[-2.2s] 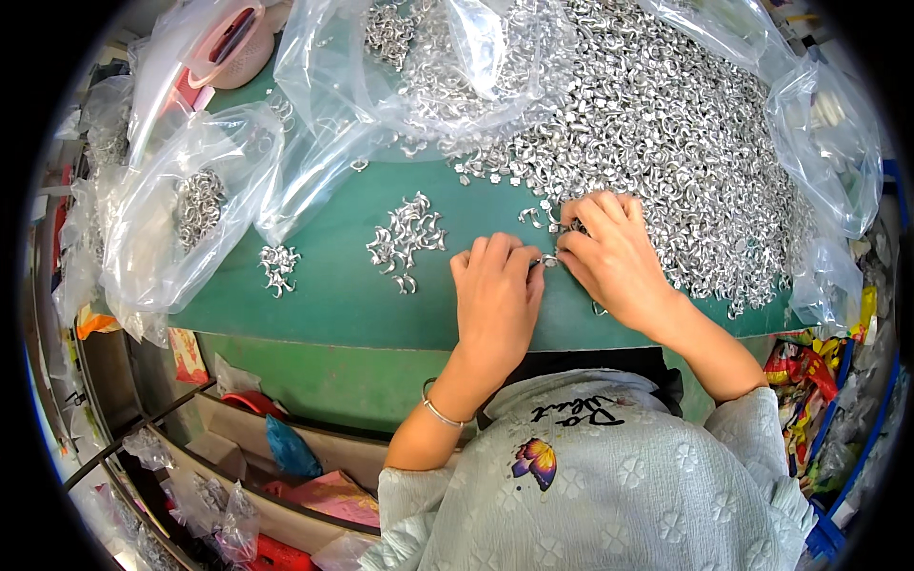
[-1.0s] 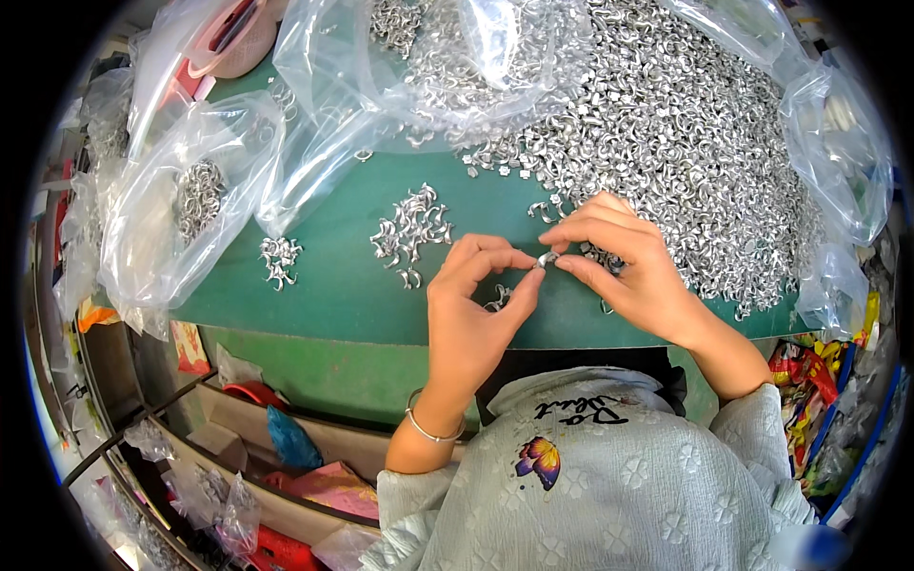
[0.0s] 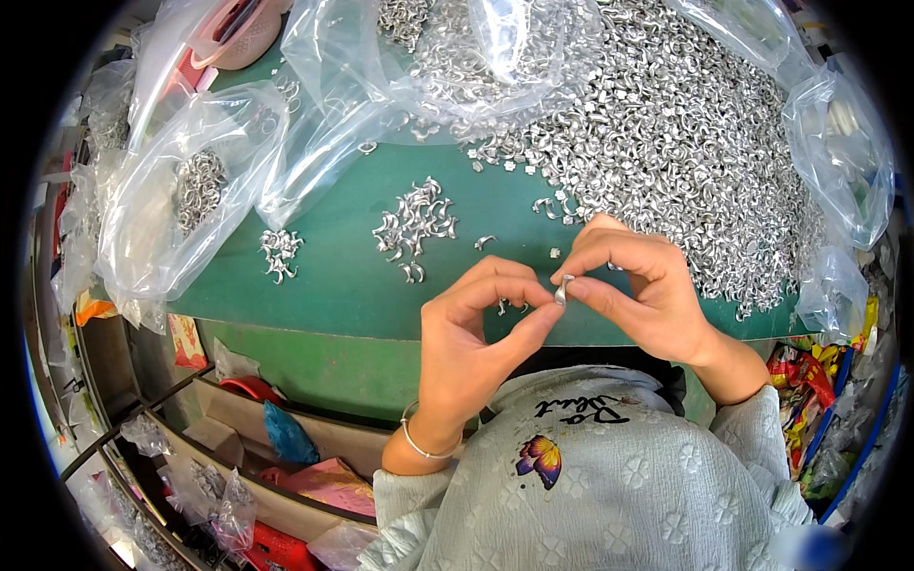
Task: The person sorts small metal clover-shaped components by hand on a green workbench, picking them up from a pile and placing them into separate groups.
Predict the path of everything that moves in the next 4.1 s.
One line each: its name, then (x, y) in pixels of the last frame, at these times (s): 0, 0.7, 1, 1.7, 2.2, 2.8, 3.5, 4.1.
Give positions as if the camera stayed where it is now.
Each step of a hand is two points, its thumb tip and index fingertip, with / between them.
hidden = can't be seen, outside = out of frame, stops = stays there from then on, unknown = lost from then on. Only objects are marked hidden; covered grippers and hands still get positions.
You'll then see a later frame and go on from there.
curved silver metal piece: (563, 290) (473, 249) (464, 243) (463, 243) (463, 243) (463, 243) hidden hidden
small bunch of curved metal pieces: (511, 305) (511, 305) (511, 305) (511, 305) (511, 305) (516, 282) hidden hidden
left hand: (553, 314)/(546, 304) (472, 265)/(463, 258) (473, 262)/(459, 241) (486, 282)/(478, 269) (478, 284)/(478, 261) (541, 303)/(539, 270) (469, 298)/(464, 282) (386, 284)/(372, 274)
right hand: (565, 289)/(560, 281) (567, 216)/(563, 198) (562, 220)/(558, 202) (546, 224)/(544, 207) (528, 252)/(525, 237) (564, 247)/(556, 230) (503, 266)/(468, 245) (446, 299)/(406, 264)

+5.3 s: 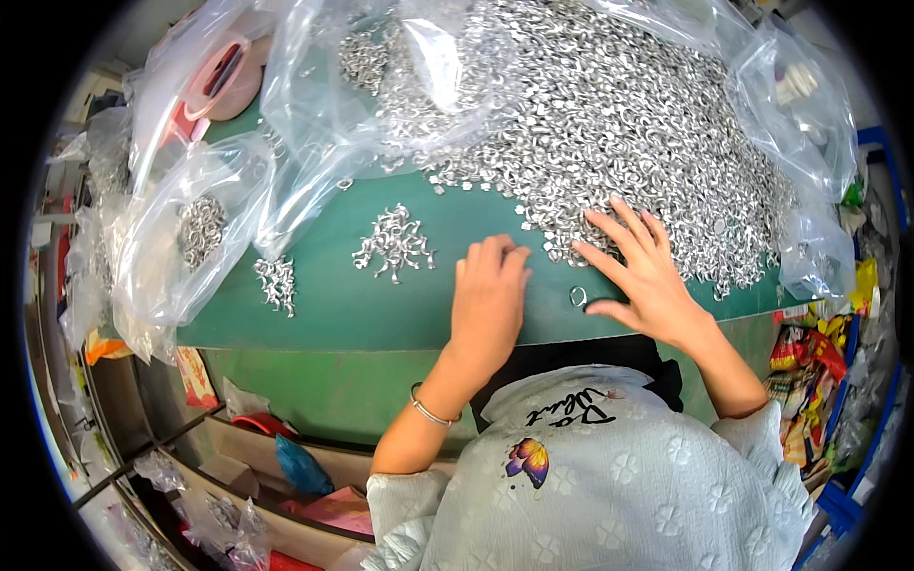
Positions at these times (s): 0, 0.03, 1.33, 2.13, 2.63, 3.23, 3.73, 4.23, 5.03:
silver metal ring: (578, 297) (578, 297) (501, 257) hidden hidden hidden (535, 294) (719, 231) (797, 154)
left hand: (522, 276)/(526, 250) (515, 271)/(519, 248) (486, 259)/(493, 242) (512, 297)/(527, 282) (484, 306)/(500, 295) (488, 296)/(493, 286) (519, 294)/(515, 268) (550, 280)/(557, 247) (552, 263)/(550, 221)
right hand: (593, 307)/(579, 245) (589, 299)/(575, 237) (534, 286)/(533, 230) (549, 277)/(540, 234) (552, 264)/(548, 221) (590, 226)/(590, 208) (541, 315)/(544, 290) (707, 239)/(708, 235) (777, 158)/(783, 155)

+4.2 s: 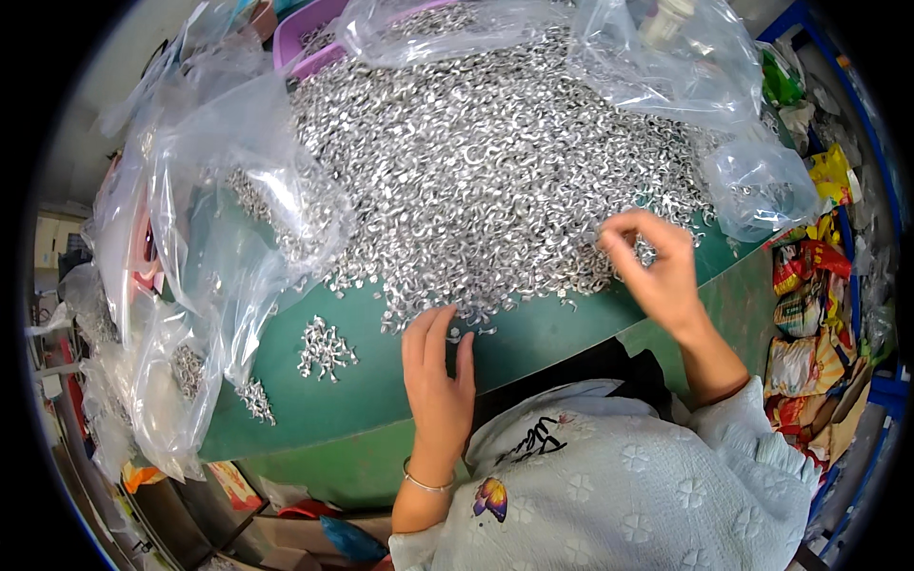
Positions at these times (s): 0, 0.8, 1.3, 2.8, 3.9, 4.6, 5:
silver metal ring: (600, 234) (649, 108) hidden hidden hidden hidden hidden
left hand: (461, 341)/(450, 312) (465, 319)/(444, 285) (491, 320)/(460, 276) (492, 290)/(460, 243) (516, 244)/(502, 190) (518, 237)/(502, 185) (522, 232)/(505, 182)
right hand: (600, 241)/(600, 236) (652, 112)/(657, 104) (527, 9)/(517, 11) (552, 284)/(555, 193) (648, 385)/(655, 355) (650, 366)/(659, 360) (645, 354)/(655, 348)

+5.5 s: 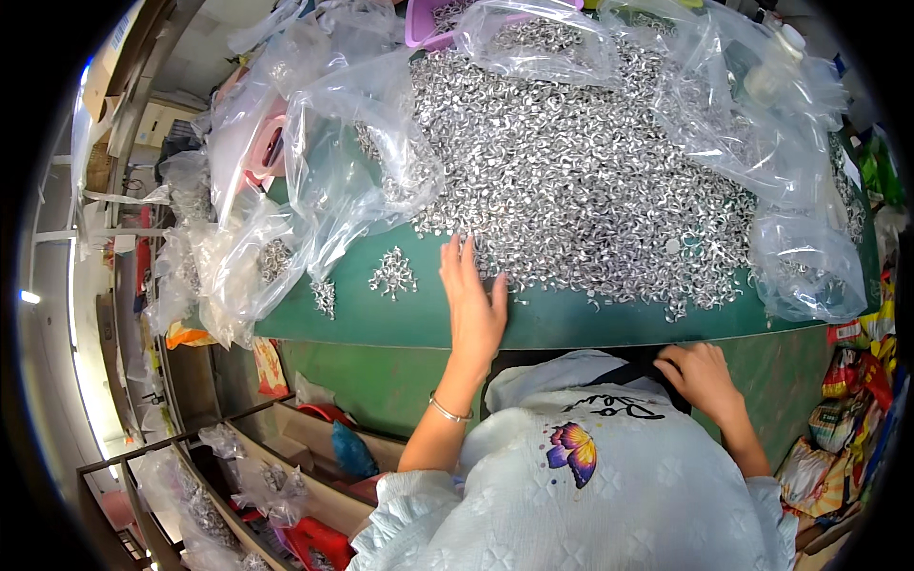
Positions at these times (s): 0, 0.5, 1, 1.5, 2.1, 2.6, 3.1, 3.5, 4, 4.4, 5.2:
left hand: (505, 275)/(473, 237) (507, 310)/(500, 278) (478, 274)/(476, 254) (496, 275)/(499, 250) (488, 286)/(479, 257) (472, 298)/(461, 273) (466, 311)/(464, 304) (468, 303)/(460, 287) (461, 296)/(451, 278) (458, 308)/(454, 290) (449, 292)/(443, 286)
right hand: (656, 367)/(665, 365) (517, 310)/(501, 266) (549, 248)/(542, 231) (531, 286)/(518, 259) (507, 286)/(494, 259) (522, 294)/(508, 277) (516, 298)/(503, 287) (502, 284)/(483, 273) (532, 308)/(523, 294) (514, 299)/(503, 285) (498, 281)/(493, 273)

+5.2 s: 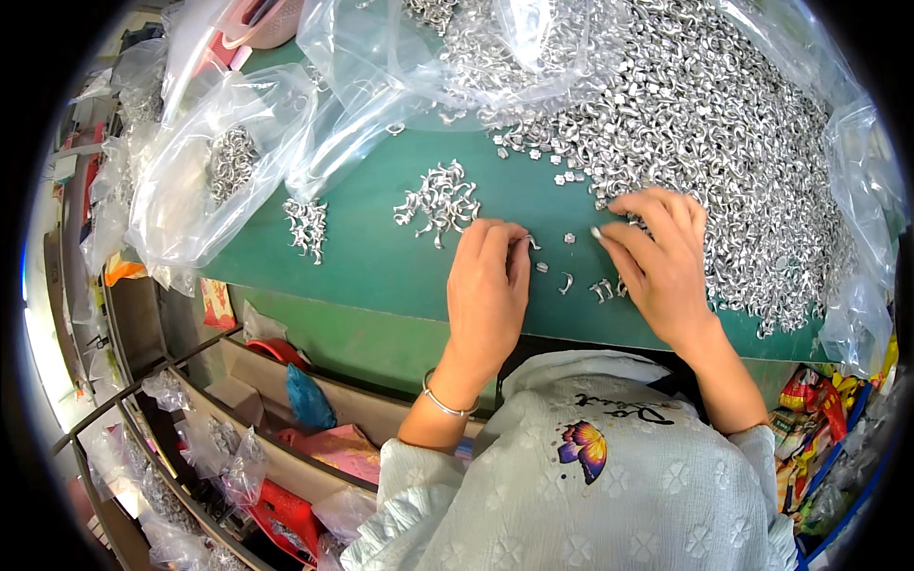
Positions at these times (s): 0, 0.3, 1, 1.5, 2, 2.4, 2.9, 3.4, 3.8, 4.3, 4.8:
small bunch of curved metal pieces: (607, 290) (607, 290) (607, 290) (607, 290) (607, 290) (609, 289) (586, 291) (534, 276) (502, 255) hidden hidden
left hand: (519, 241)/(517, 232) (521, 245)/(523, 218) (416, 278)/(412, 264) (431, 249)/(422, 239) (506, 290)/(504, 266) (536, 280)/(546, 256) (581, 310)/(575, 263) (530, 280)/(536, 260) (503, 261)/(504, 230) (561, 257)/(567, 230) (557, 260)/(566, 239)
right hand: (605, 245)/(604, 232) (574, 234)/(560, 218) (623, 246)/(621, 230) (631, 252)/(629, 234) (642, 307)/(644, 280) (618, 312)/(622, 278) (621, 277)/(621, 249) (625, 283)/(625, 254) (623, 280)/(623, 239) (625, 262)/(624, 233) (635, 263)/(630, 242)

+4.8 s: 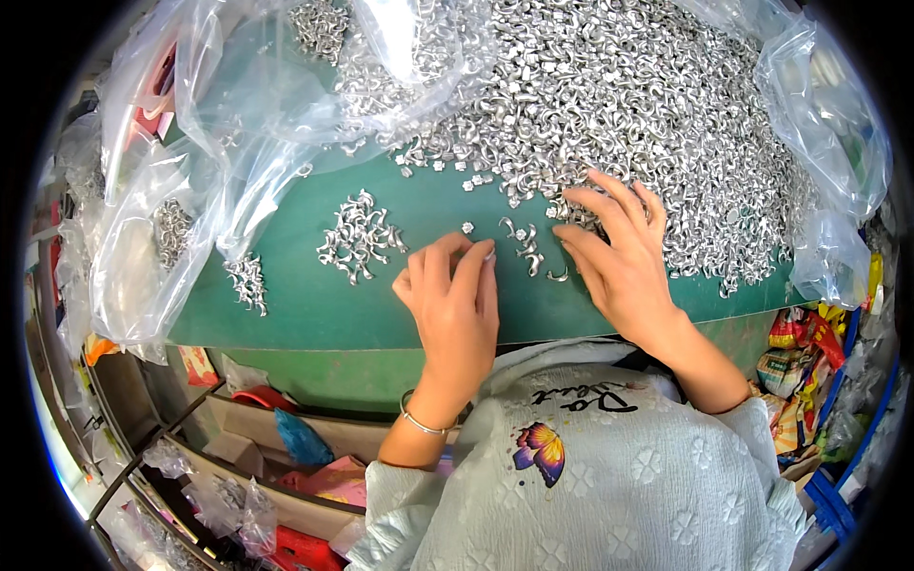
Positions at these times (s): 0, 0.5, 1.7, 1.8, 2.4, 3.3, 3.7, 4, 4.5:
small cluster of silver metal pieces: (527, 247) (525, 259) (447, 275) (446, 274) (440, 279) (437, 288) stops
left hand: (487, 266)/(491, 244) (471, 292)/(464, 261) (459, 287)/(456, 265) (457, 289)/(451, 267) (452, 310)/(419, 265) (453, 317)/(414, 275) (457, 312)/(418, 263) (455, 310)/(419, 268) (449, 307)/(422, 281)
right hand: (571, 252)/(560, 232) (539, 289)/(527, 278) (530, 276)/(522, 262) (523, 282)/(514, 269) (484, 281)/(473, 269) (454, 279)/(443, 268) (448, 281)/(446, 268) (444, 278)/(446, 267) (452, 282)/(441, 268)

